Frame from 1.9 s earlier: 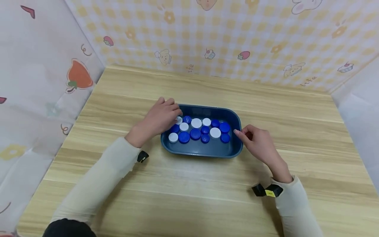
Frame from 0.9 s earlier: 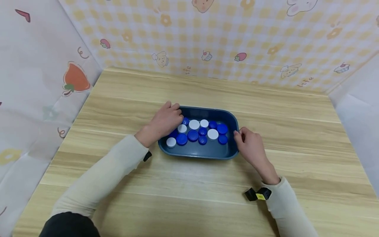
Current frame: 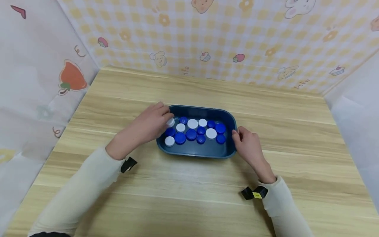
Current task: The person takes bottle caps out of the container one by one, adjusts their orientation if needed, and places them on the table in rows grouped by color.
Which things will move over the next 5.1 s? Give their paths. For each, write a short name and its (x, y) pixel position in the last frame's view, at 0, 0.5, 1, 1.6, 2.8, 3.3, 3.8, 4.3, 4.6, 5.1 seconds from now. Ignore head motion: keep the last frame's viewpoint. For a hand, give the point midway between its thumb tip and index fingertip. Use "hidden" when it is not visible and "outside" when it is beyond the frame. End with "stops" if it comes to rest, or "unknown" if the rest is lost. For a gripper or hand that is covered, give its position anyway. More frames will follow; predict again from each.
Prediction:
white bottle cap: (171, 122) (162, 136) (165, 163) (174, 165) stops
left hand: (168, 122) (163, 137) (165, 164) (172, 166) (172, 166) (172, 167) (174, 163) (173, 132) (173, 127) (176, 126)

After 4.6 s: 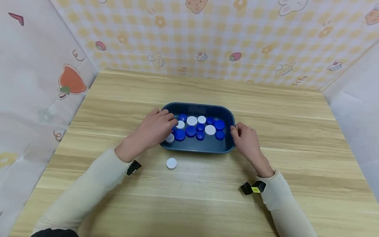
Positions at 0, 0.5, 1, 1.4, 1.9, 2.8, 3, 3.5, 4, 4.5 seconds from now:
medium blue bottle cap: (174, 130) hidden hidden hidden hidden (172, 160) (171, 169) (169, 176) (171, 179) (172, 178)
left hand: (171, 127) (174, 126) (172, 127) (172, 125) (172, 129) (173, 161) (173, 170) (170, 178) (171, 181) (171, 182)

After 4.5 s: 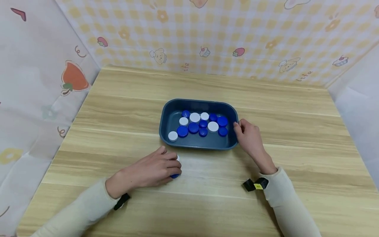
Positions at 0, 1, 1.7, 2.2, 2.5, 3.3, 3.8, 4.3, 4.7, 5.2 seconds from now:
white bottle cap: (172, 136) (172, 136) (175, 137) (176, 137) (176, 137) (175, 132) (182, 141) (189, 162) stops
left hand: (174, 178) (176, 143) (174, 133) (173, 134) (173, 135) (173, 132) (182, 142) (190, 163) (187, 166) (185, 164)

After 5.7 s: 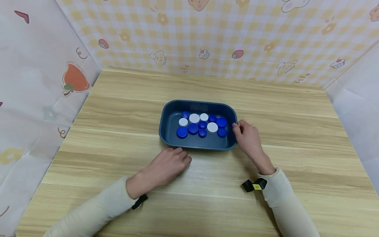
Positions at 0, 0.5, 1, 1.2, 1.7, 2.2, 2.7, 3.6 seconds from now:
left hand: (181, 162) (183, 161) (185, 152) (183, 142) (181, 128) (183, 133) (182, 134) (184, 130)

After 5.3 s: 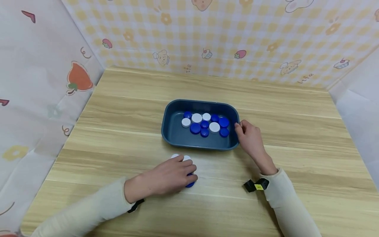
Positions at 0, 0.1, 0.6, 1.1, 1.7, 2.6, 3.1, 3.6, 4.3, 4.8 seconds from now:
large blue bottle cap: (190, 182) (190, 182) (191, 178) (190, 173) (187, 174) (190, 177) (188, 173) stops
left hand: (188, 182) (189, 182) (190, 181) (188, 177) (186, 148) (190, 175) (190, 144) (183, 113) (183, 118) (185, 117)

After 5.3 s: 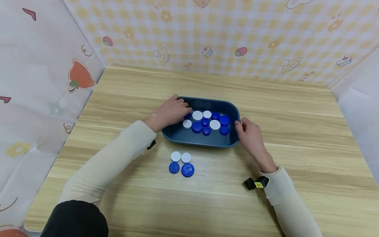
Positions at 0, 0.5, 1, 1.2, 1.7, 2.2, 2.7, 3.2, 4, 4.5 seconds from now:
small blue bottle cap: (188, 116) (186, 114) (198, 139) (199, 156) (202, 172) (202, 174) (200, 172) stops
white bottle cap: (187, 124) (187, 124) (187, 124) (187, 124) (187, 124) (187, 124) (187, 124) (187, 124) (190, 126) (201, 132)
left hand: (185, 115) (185, 114) (197, 141) (199, 157) (200, 171) (200, 172) (202, 165) (192, 123) (189, 123) (198, 132)

